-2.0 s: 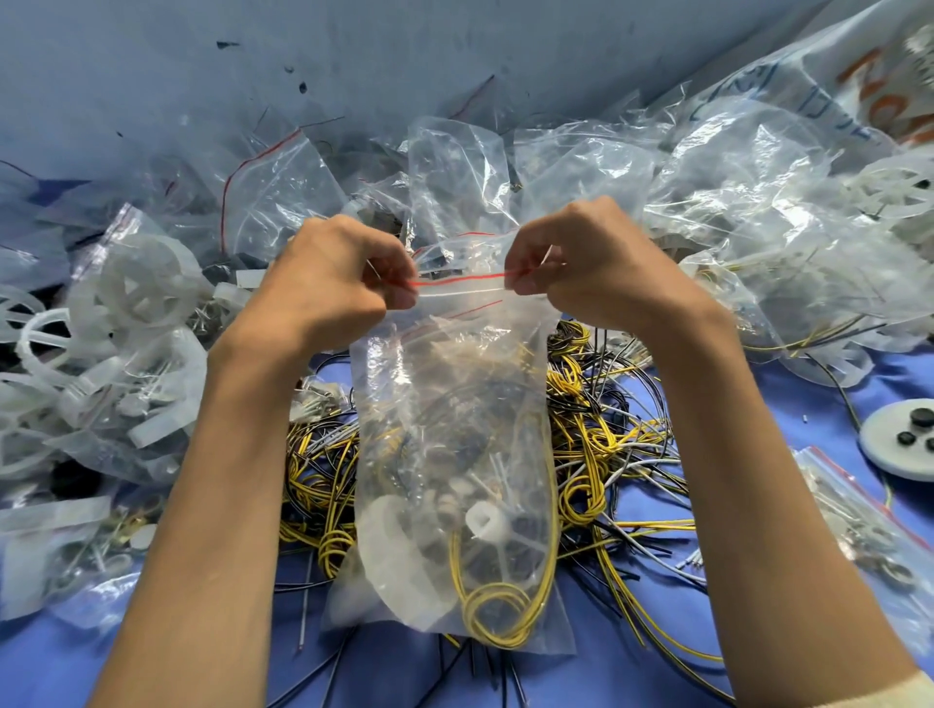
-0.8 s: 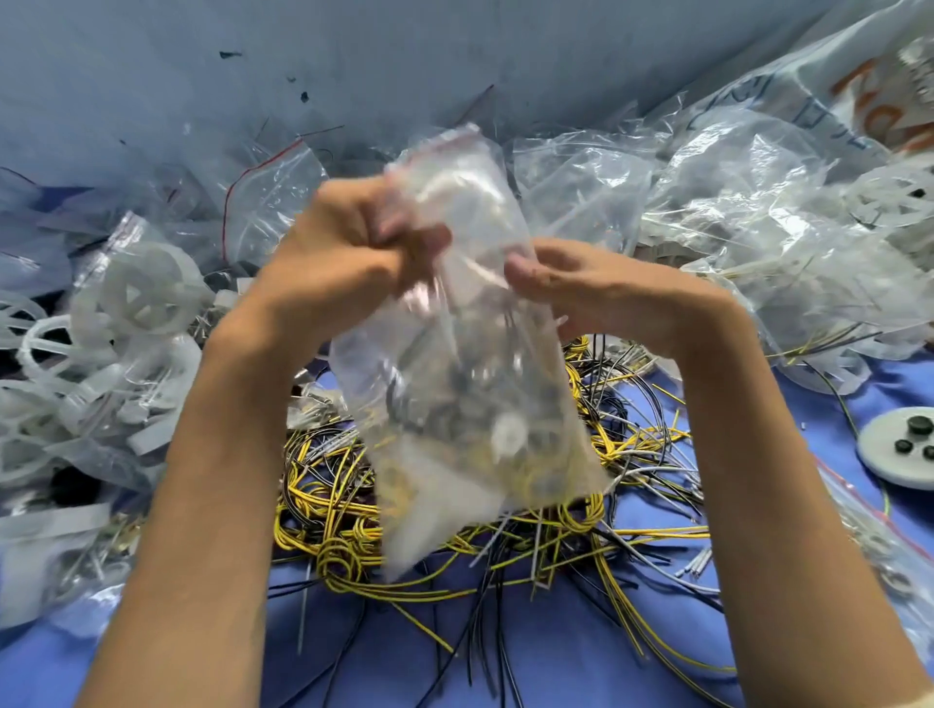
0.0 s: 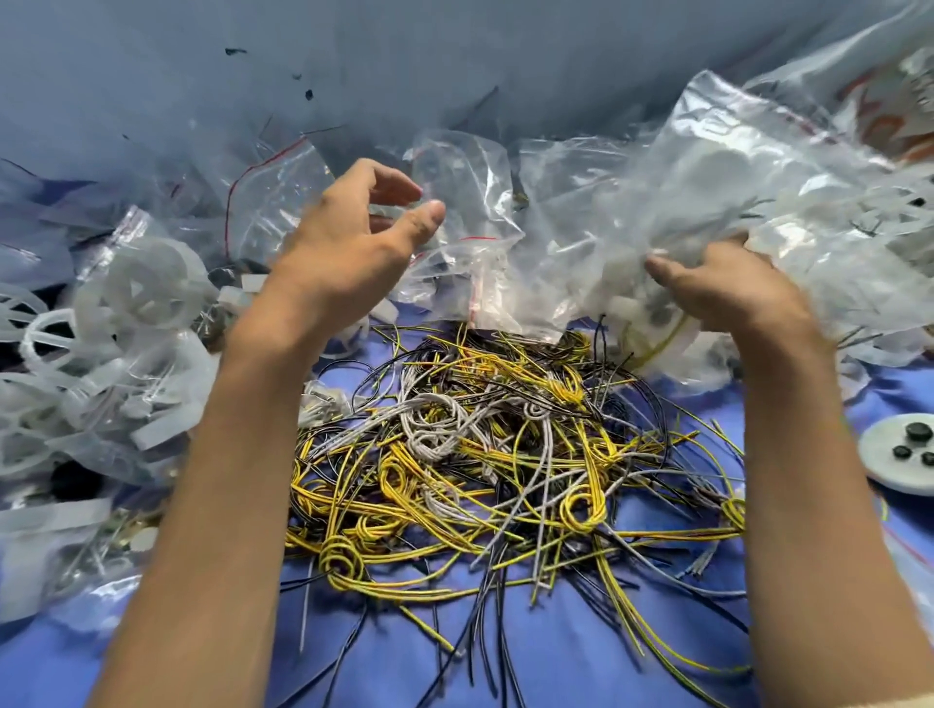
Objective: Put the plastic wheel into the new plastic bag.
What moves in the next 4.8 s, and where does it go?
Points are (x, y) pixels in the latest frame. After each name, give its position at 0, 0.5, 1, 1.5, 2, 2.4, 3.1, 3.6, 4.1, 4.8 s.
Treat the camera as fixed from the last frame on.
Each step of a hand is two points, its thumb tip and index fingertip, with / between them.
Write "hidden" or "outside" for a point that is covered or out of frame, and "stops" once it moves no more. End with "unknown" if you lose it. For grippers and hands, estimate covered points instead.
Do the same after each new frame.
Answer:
filled clear zip bag with parts and wires: (715, 234) (748, 239) (753, 249) (761, 273) (764, 263) stops
clear zip bag with red seal: (572, 212) (572, 212) (572, 212) (572, 212) (572, 212) (572, 212) (572, 212) (527, 218) (543, 254) (552, 225)
empty clear zip bag: (464, 197) (464, 197) (464, 197) (464, 197) (464, 197) (464, 197) (464, 197) (464, 197) (464, 197) (452, 219)
left hand: (448, 197)/(427, 193) (445, 211)/(432, 211) (443, 211)/(431, 211) (437, 209)/(425, 209) (441, 210)/(431, 210) (448, 217)/(438, 217) (453, 221)/(443, 223) (454, 226)/(447, 231) (483, 298)/(474, 300) (547, 315)/(536, 262)
right hand: (651, 257)/(698, 261) (759, 216)/(770, 236) (622, 242)/(632, 175) (657, 313)/(623, 309) (519, 353)/(516, 332) (511, 353)/(524, 315) (512, 354)/(523, 323) (572, 238)/(559, 217) (588, 266)/(565, 236) (607, 221)/(594, 210)

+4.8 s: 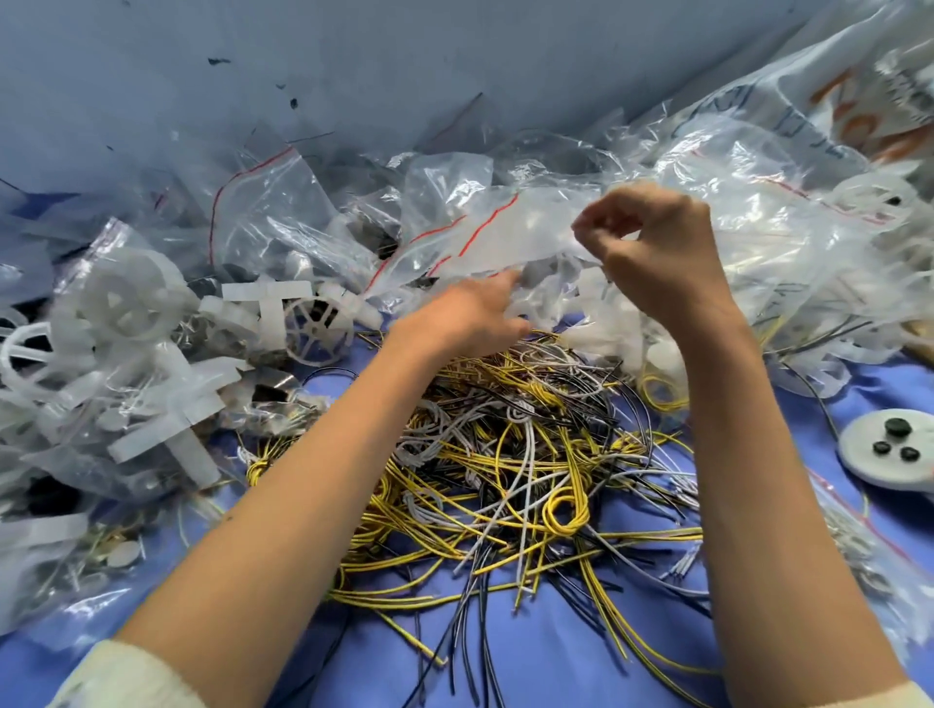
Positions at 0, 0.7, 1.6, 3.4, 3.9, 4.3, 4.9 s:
clear zip bag with red seal: (518, 234) (518, 218) (483, 255) hidden hidden (369, 209) (352, 207)
empty clear zip bag: (430, 226) (343, 190) (331, 171) stops
white spoked plastic wheel: (318, 330) (318, 330) (318, 330) (318, 330) (318, 330) (318, 330) (440, 288)
left hand: (529, 320)/(518, 267) (465, 304)/(470, 284) (512, 169)/(512, 241) unknown
right hand: (583, 225)/(570, 215) (583, 228)/(572, 224) (561, 126)/(564, 119) unknown

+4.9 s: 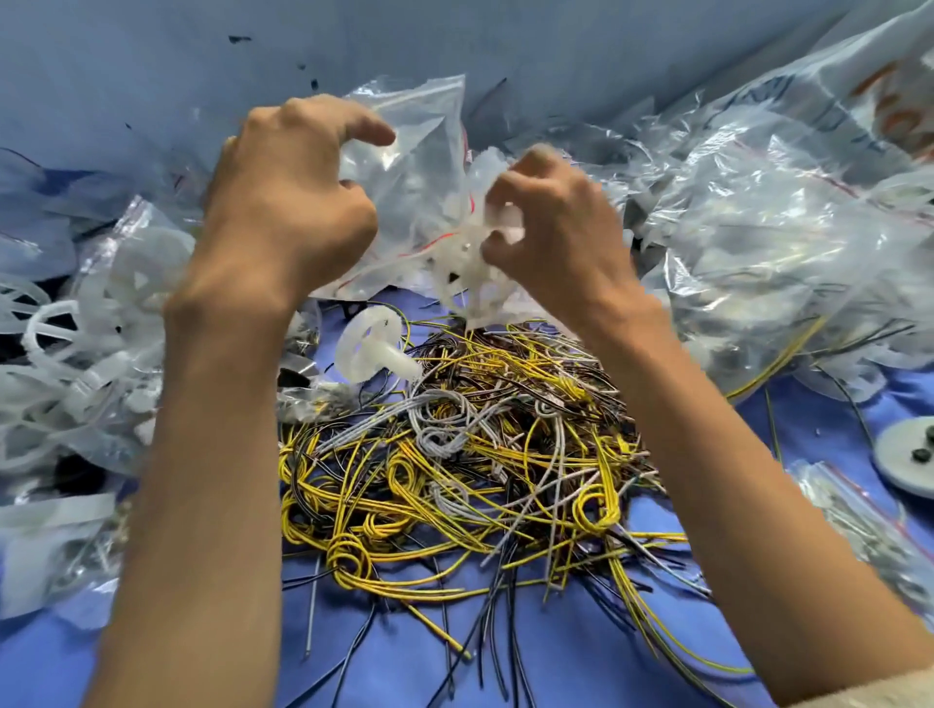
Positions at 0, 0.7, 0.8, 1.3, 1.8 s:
clear zip bag with red seal: (401, 190) (446, 272) (453, 269) (453, 279) (466, 282)
large white plastic wheel: (482, 241) (562, 234) (564, 232) (576, 298) (555, 155)
white spoked plastic wheel: (474, 277) (582, 286) (586, 284) (586, 373) (534, 368)
left hand: (329, 182)/(390, 124) (434, 302)/(470, 212) (437, 298)/(476, 206) (432, 287)/(470, 196) (452, 246)/(496, 167)
right hand: (495, 227)/(493, 203) (593, 251)/(600, 228) (595, 253)/(608, 226) (582, 339)/(586, 308) (573, 183)/(620, 160)

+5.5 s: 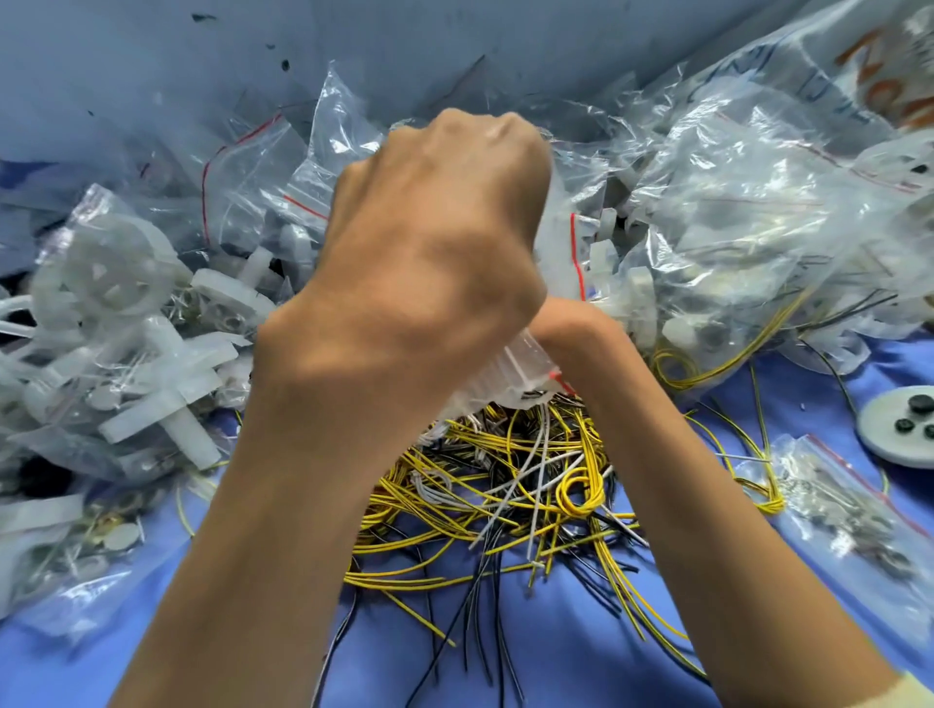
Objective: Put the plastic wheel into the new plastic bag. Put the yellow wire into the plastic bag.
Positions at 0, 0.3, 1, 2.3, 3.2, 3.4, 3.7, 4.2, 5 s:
clear zip bag with red seal: (504, 365) (427, 389) (408, 384) (401, 361) (407, 362) (407, 353) (402, 355) (406, 360) (415, 363)
large white plastic wheel: hidden (412, 403) (356, 408) (325, 403) (353, 405) (355, 391) (354, 393) (356, 400) (360, 402)
white spoked plastic wheel: (512, 347) (512, 347) (523, 365) (467, 289) (438, 336) (423, 345) (413, 348) (401, 362) (408, 373)
left hand: (464, 229)/(507, 181) (442, 295)/(465, 239) (466, 343)/(460, 266) (424, 253)/(504, 224) (443, 230)/(485, 186) (446, 213)/(498, 172) (448, 222)/(492, 178) (454, 223)/(495, 183) (410, 319)/(394, 288)

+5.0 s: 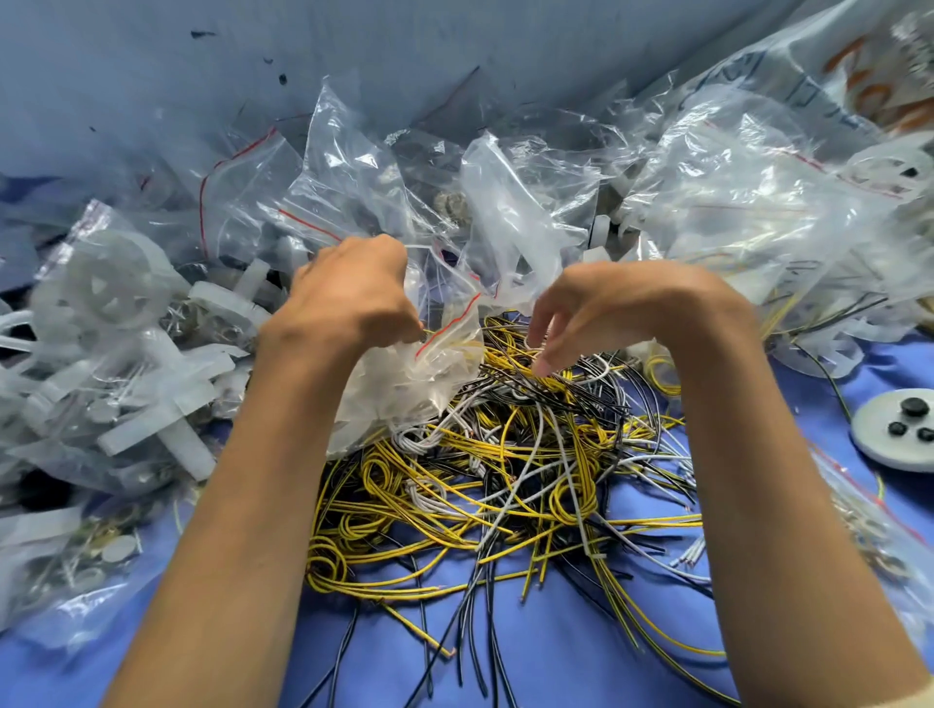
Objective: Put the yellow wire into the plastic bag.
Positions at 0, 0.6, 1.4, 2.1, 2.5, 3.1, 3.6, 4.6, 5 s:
clear zip bag with red seal: (409, 372) (408, 367) (418, 363) (422, 358) (422, 363) (422, 364) (415, 372) (409, 365) (406, 367)
coiled yellow wire: (533, 358) (554, 364) (554, 217) (494, 172) (488, 263) (477, 288) (437, 348) (388, 355) (374, 374)
left hand: (404, 328)/(388, 299) (411, 313)/(404, 283) (458, 252)/(455, 240) (434, 188)/(456, 217) (497, 197)/(473, 252) (497, 255)/(488, 234) (463, 232)/(491, 223) (443, 221)/(497, 211) (447, 225)/(499, 217)
right hand: (525, 374)/(523, 352) (525, 350)/(539, 354) (507, 194)/(540, 230) (486, 192)/(474, 211) (476, 271)/(488, 317) (478, 245)/(488, 288) (458, 305)/(436, 328) (424, 341)/(416, 362) (430, 342)/(427, 344)

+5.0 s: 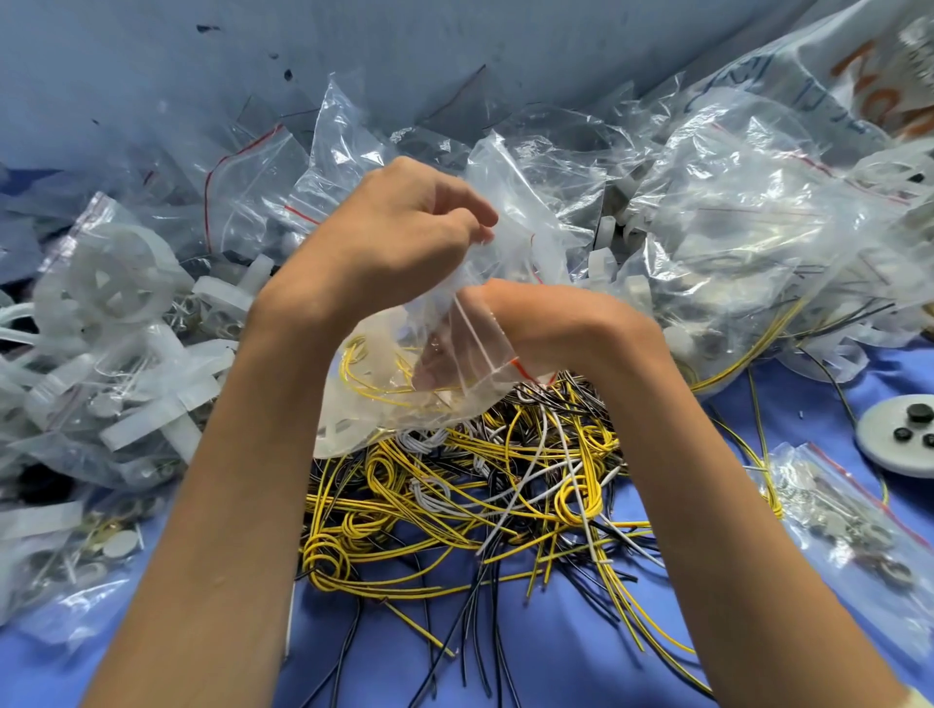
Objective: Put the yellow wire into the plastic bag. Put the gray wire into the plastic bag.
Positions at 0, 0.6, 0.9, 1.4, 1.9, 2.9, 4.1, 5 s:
clear zip bag with red seal: (413, 365) (417, 366) (424, 361) (428, 359) (424, 357) (428, 360) (429, 384) (425, 369)
coiled yellow wire: (379, 372) (378, 375) (386, 375) (388, 373) (387, 372) (389, 375) (408, 377) (389, 375)
coiled gray wire: hidden hidden (588, 371) (588, 371) (582, 369) (583, 251) (567, 223) (591, 227)
left hand: (457, 223)/(509, 216) (451, 230)/(504, 224) (439, 256)/(486, 235) (428, 267)/(486, 244) (428, 265)/(481, 241) (468, 247)/(497, 236) (571, 318)/(570, 298) (489, 317)/(500, 248)
right hand: (436, 340)/(432, 342) (430, 345)/(423, 340) (508, 289)/(509, 291) (553, 381)/(551, 366) (566, 365)/(553, 356) (579, 173)/(566, 191) (584, 150)/(559, 157) (599, 216)/(603, 186)

